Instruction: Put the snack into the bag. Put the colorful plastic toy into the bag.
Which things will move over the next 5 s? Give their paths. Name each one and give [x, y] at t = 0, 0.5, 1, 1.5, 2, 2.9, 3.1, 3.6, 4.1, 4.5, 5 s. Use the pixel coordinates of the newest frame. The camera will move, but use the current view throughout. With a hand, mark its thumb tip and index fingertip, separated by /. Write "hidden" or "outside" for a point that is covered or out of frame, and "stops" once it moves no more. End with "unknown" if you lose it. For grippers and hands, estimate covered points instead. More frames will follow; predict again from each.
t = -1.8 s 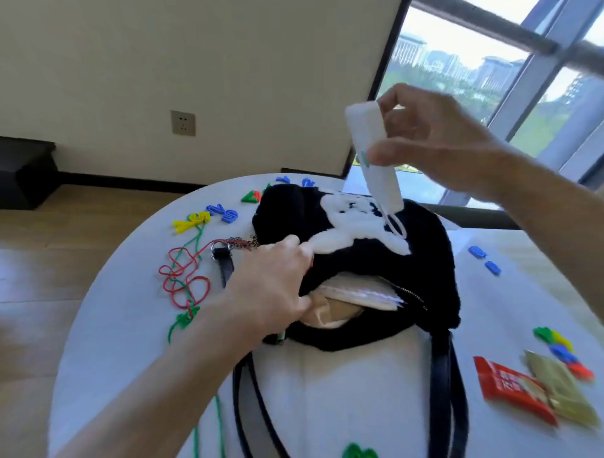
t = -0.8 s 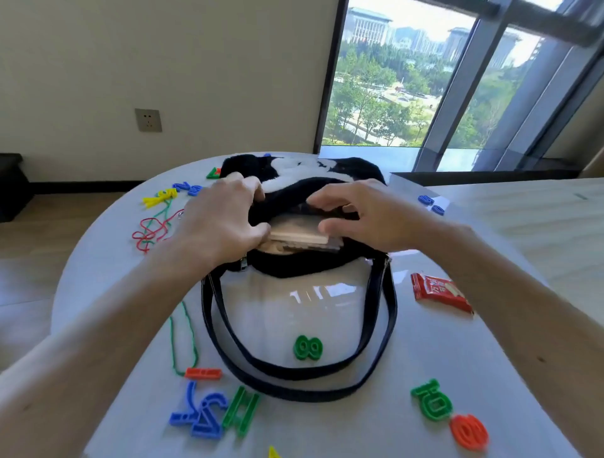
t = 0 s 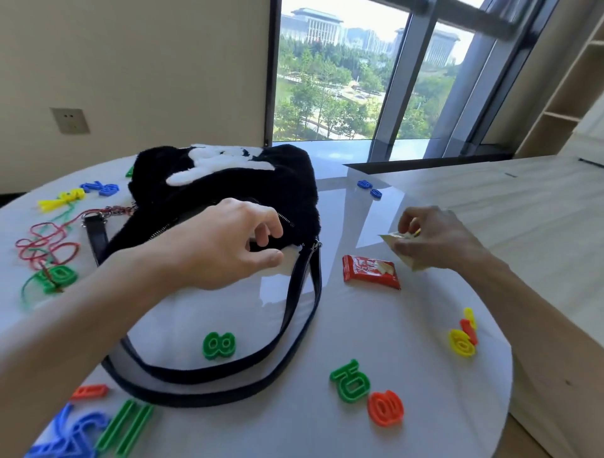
gold snack packet: [404, 247] [367, 259] [232, 216] [220, 209] [210, 202] stops
red snack packet: [371, 271] [359, 270] [217, 231] [198, 210] [207, 212] stops
black furry bag with white bear: [222, 194] [222, 194] [227, 195] [234, 195] stops
green plastic number 8: [219, 345] [219, 345] [219, 345] [219, 345] [219, 345] outside outside [166, 452] outside stops
yellow plastic V shape: outside outside outside outside outside outside outside outside [159, 434] [166, 346] [135, 284]
green plastic H shape: [125, 428] [125, 428] [125, 428] [125, 428] [125, 428] [125, 428] [125, 428] [146, 425] [179, 392] [189, 326] [161, 265]
blue plastic number bunch: [68, 436] [68, 436] [68, 436] [68, 436] [68, 436] [68, 436] [102, 428] [109, 426] [116, 406] [140, 339] [148, 243]
orange plastic bar: [90, 391] [90, 391] [90, 391] [90, 391] [90, 391] [90, 391] [113, 399] [120, 396] [118, 376] hidden hidden
left hand: [286, 253]/[285, 238] [244, 226]/[248, 225] [175, 218]/[185, 187] [193, 226]/[200, 182] [178, 231]/[189, 225] outside/[95, 399] outside/[125, 402] [132, 456]/[128, 413] [123, 425]/[132, 402] [134, 357]/[142, 355] [148, 257]/[180, 248]
right hand: [389, 243]/[400, 235] [368, 277]/[370, 254] [234, 236]/[228, 216] [209, 202]/[209, 191] [189, 300]/[196, 285] outside outside/[100, 407] outside/[125, 421] [146, 438]/[136, 413] [157, 355]/[144, 348] [142, 292]/[126, 265]

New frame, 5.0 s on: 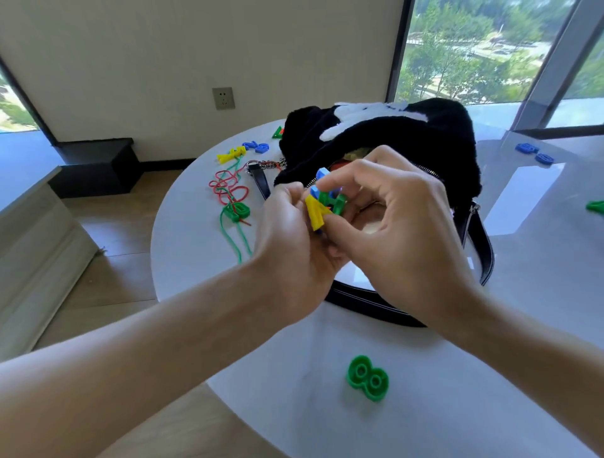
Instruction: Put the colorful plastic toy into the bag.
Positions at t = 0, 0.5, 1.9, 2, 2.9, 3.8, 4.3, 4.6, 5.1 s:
green plastic number 8: [367, 378] [367, 378] [375, 211] [395, 231] [428, 328] hidden hidden hidden hidden
yellow plastic V shape: [315, 212] [322, 232] [367, 238] [393, 248] [490, 303] hidden hidden hidden hidden
green plastic H shape: [332, 200] [319, 208] hidden hidden hidden hidden hidden hidden hidden
blue plastic number bunch: [322, 179] [321, 191] [385, 197] [412, 211] [464, 271] [578, 228] [589, 261] outside outside
green plastic number 10: [523, 347] [523, 347] [523, 347] [523, 347] [559, 317] outside outside outside outside
orange plastic number 6: [570, 394] [570, 394] [570, 394] [570, 394] [564, 381] outside outside outside outside
left hand: [329, 188]/[352, 184] [320, 174]/[331, 201] [391, 183]/[395, 201] [419, 192]/[426, 215] [459, 254]/[498, 262] [586, 232]/outside [584, 253]/outside outside [597, 292]/outside
right hand: [323, 218]/[315, 191] [322, 256]/[343, 214] [409, 176]/[392, 185] [449, 197]/[435, 202] [549, 349]/[530, 315] outside/[590, 207] outside outside outside

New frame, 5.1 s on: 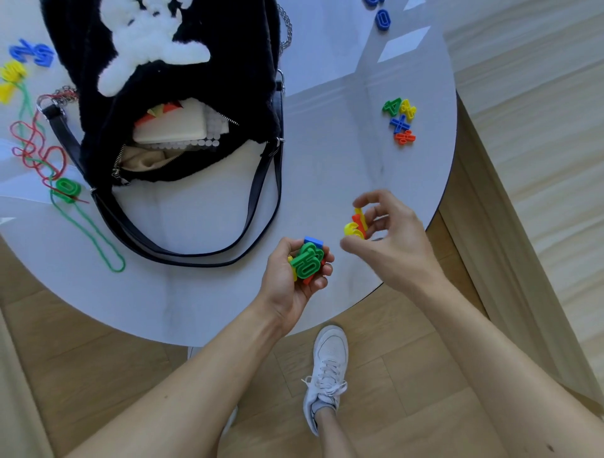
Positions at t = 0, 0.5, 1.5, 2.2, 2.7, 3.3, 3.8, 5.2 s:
black furry bag with white bear: [168, 74] [168, 74] [168, 74] [147, 14] [157, 28] [159, 44] [159, 44] [175, 49]
blue plastic number bunch: [313, 244] [267, 210] [157, 132] hidden hidden hidden hidden hidden
green plastic number 10: [307, 262] [276, 237] [143, 148] hidden hidden hidden hidden hidden
yellow and orange plastic numbers: [357, 225] [301, 238] [142, 168] [163, 48] [172, 77] [172, 77] [172, 87] hidden
yellow plastic bar: hidden hidden [220, 216] [220, 216] hidden hidden [185, 143] [208, 167]
left hand: [307, 243]/[328, 252] [280, 213]/[319, 213] [154, 137]/[169, 136] [168, 65]/[176, 40] [177, 117]/[178, 81] [226, 219]/[221, 202] [191, 148]/[185, 144] [206, 127]/[186, 125]
right hand: [344, 238]/[353, 208] [299, 241]/[269, 211] [178, 83]/[157, 30] outside [193, 35]/[175, 22] [227, 173]/[236, 160] [227, 133]/[224, 141] [259, 162]/[241, 132]

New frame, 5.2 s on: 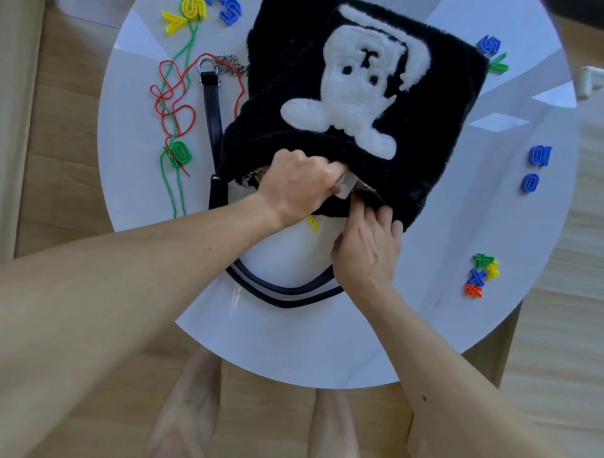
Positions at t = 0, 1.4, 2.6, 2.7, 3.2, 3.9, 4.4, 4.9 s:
red and green strings: [173, 106] [173, 106] [171, 179] [168, 186] [125, 149] [149, 159] [132, 175] [101, 161]
yellow plastic bar: [312, 223] [305, 227] [138, 149] [139, 161] [134, 163] [127, 167] stops
yellow plastic number 5: [193, 9] [193, 9] [193, 9] [195, 32] [164, 37] [193, 63] stops
left hand: [332, 187]/[319, 179] [193, 224]/[192, 220] [155, 196]/[156, 186] [151, 192]/[151, 181] [87, 124]/[124, 141] [123, 99]/[153, 72] [85, 116]/[46, 203] [60, 100]/[79, 170]
right hand: [352, 240]/[355, 204] [302, 226]/[312, 234] [163, 153]/[165, 149] [164, 164]/[167, 163] [112, 139]/[104, 137] [114, 127]/[86, 111] [94, 179]/[41, 160] [81, 152]/[94, 198]

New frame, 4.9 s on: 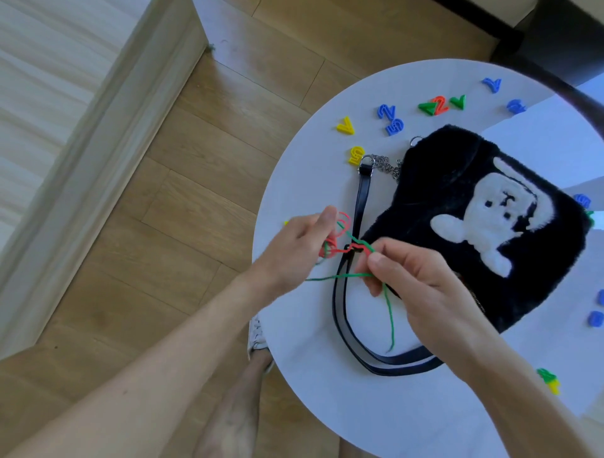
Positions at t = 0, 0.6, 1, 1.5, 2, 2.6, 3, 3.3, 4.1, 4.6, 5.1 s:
red and green strings: [344, 246] [298, 245] [284, 258] [280, 249] [368, 263] [442, 311] [469, 277] [479, 251] hidden hidden hidden
green plastic number 0: [319, 230] [319, 230] [319, 230] [308, 235] [373, 290] hidden hidden hidden hidden hidden hidden
yellow plastic bar: [294, 224] [294, 224] [294, 224] [296, 229] [366, 283] hidden hidden hidden hidden hidden hidden
left hand: [333, 199]/[321, 245] [300, 231]/[293, 252] [294, 257]/[286, 285] [282, 246]/[279, 270] [362, 250]/[400, 272] [438, 286]/[439, 311] [453, 268]/[470, 273] [476, 241]/[496, 233] [461, 306]/[477, 294] [529, 373]/[543, 382] [521, 388]/[524, 395]
right hand: [368, 252]/[361, 282] [365, 227]/[363, 221] [304, 246]/[304, 212] [300, 233]/[300, 231] [374, 290]/[363, 281] [459, 291]/[486, 259] [536, 254]/[532, 232] [535, 249]/[530, 230] [525, 327]/[539, 301] [519, 408]/[571, 373] [540, 397]/[545, 371]

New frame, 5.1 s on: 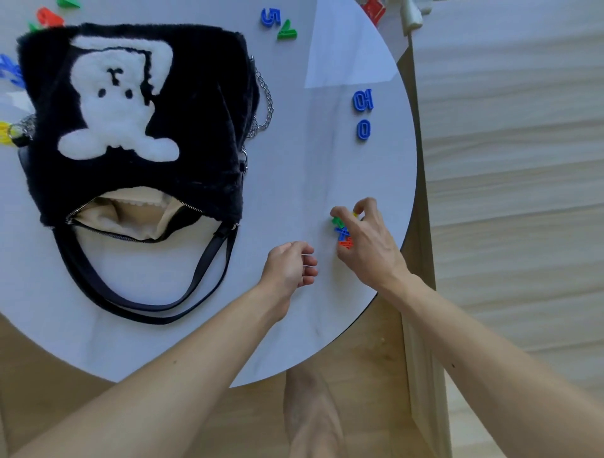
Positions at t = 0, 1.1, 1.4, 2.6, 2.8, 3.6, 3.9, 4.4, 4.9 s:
small multicolored plastic number bunch: [343, 232] [350, 217] [344, 186] [309, 170] [313, 156] hidden hidden hidden hidden
blue plastic numbers 10 and 0: [363, 113] [363, 113] [363, 113] [357, 115] [308, 111] [269, 130] [267, 128] [224, 135] [109, 254]
blue 5 and green 7 plastic numbers: [278, 23] [278, 23] [278, 23] [278, 23] [278, 23] [272, 26] [291, 41] [233, 128] [108, 240]
left hand: [304, 249]/[311, 253] [323, 217]/[325, 200] [334, 186]/[349, 189] [309, 152]/[329, 154] [306, 121]/[334, 125] [262, 99]/[277, 112] [260, 96]/[275, 105] [202, 89]/[247, 95] [97, 208]/[106, 224]
right hand: [346, 242]/[335, 215] [341, 218]/[342, 208] [337, 188]/[341, 178] [356, 123]/[348, 105] [314, 125]/[293, 101] [292, 34]/[257, 7] [292, 49]/[280, 32] [224, 125]/[204, 117] [145, 192]/[146, 149]

